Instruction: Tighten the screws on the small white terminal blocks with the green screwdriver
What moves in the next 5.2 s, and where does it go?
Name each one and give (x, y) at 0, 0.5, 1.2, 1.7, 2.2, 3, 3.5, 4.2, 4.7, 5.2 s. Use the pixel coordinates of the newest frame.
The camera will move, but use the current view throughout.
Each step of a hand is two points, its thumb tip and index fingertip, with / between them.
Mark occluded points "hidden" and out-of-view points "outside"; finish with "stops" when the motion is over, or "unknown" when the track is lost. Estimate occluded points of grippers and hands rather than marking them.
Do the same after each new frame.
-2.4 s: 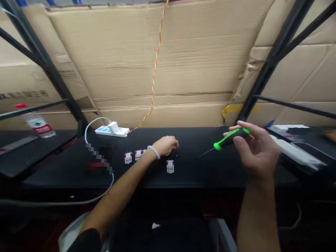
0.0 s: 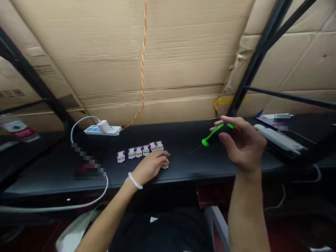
green and black screwdriver: (207, 140) (199, 142) (175, 150) (173, 151) (170, 151) stops
left hand: (165, 162)/(168, 166) (166, 165)/(168, 169) (169, 168)/(168, 168) (170, 169)/(168, 169) (169, 168)/(167, 171) (171, 170)/(169, 170) stops
right hand: (218, 135)/(221, 119) (206, 138)/(209, 121) (180, 145)/(178, 129) (178, 147)/(174, 131) (174, 146)/(167, 130) (164, 150)/(160, 135) (167, 147)/(164, 132) (166, 148)/(166, 135) (170, 146)/(165, 131) (169, 146)/(163, 132)

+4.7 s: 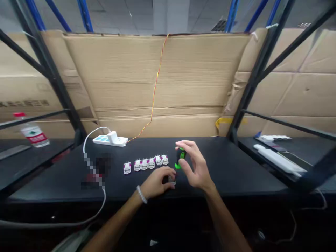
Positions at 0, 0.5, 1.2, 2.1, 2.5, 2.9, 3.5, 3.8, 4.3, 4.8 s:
green and black screwdriver: (178, 163) (177, 163) (177, 164) (177, 166) (179, 165) (178, 165) (178, 165) (178, 165) (181, 162) (184, 158)
right hand: (179, 159)/(176, 146) (179, 159)/(174, 146) (179, 160)/(174, 146) (176, 162)/(174, 151) (178, 159)/(177, 151) (177, 160)/(174, 149) (177, 158)/(175, 150) (176, 158)/(176, 150) (182, 154)/(181, 144) (187, 147)/(189, 139)

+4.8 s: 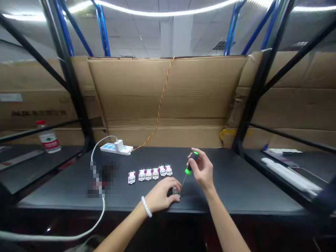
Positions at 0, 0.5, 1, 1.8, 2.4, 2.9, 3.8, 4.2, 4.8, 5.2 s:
green and black screwdriver: (189, 169) (199, 162) (193, 166) (196, 166) (191, 171) (191, 171) (185, 173) (187, 176) (187, 174) (187, 173)
right hand: (192, 158)/(193, 150) (205, 152)/(207, 146) (197, 155)/(198, 148) (203, 155)/(204, 148) (198, 160)/(196, 151) (197, 161)/(195, 151) (189, 165)/(186, 153) (187, 167)/(186, 156) (192, 164)/(189, 149) (192, 164)/(189, 148)

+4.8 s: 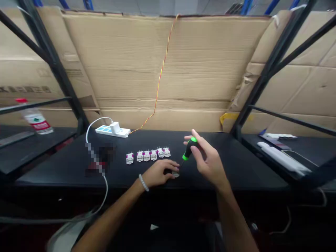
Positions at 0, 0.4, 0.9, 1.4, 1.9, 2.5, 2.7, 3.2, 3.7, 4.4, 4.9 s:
right hand: (192, 146)/(189, 130) (192, 146)/(189, 130) (191, 148)/(188, 133) (188, 147)/(188, 134) (192, 146)/(189, 131) (188, 148)/(187, 135) (193, 147)/(188, 132) (194, 148)/(192, 135) (187, 150)/(187, 136) (183, 149)/(185, 139) (187, 146)/(189, 140)

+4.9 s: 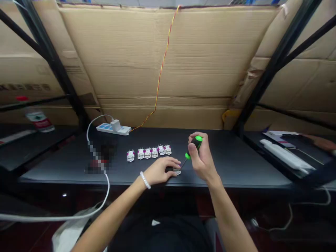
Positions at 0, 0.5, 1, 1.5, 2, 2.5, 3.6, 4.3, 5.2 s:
right hand: (188, 143)/(190, 137) (190, 140)/(188, 138) (188, 141)/(193, 140) (197, 140)/(195, 133) (190, 143)/(186, 132) (185, 147)/(187, 133) (186, 144)/(188, 134) (186, 146)/(191, 132) (193, 148)/(190, 133)

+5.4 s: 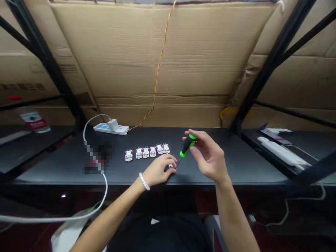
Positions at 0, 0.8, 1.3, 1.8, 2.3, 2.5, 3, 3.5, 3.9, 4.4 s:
green and black screwdriver: (183, 152) (197, 146) (197, 146) (194, 146) (184, 151) (178, 150) (176, 151) stops
left hand: (175, 170)/(175, 172) (172, 168)/(172, 170) (173, 166)/(174, 168) (175, 164)/(174, 166) (165, 170)/(173, 165) (168, 171)/(172, 165) stops
right hand: (192, 148)/(189, 132) (206, 143)/(211, 126) (205, 144)/(210, 126) (201, 144)/(206, 126) (186, 144)/(191, 133) (179, 146)/(185, 135) (178, 147)/(184, 134) (177, 149)/(182, 136) (177, 149)/(182, 137) (178, 149)/(179, 135)

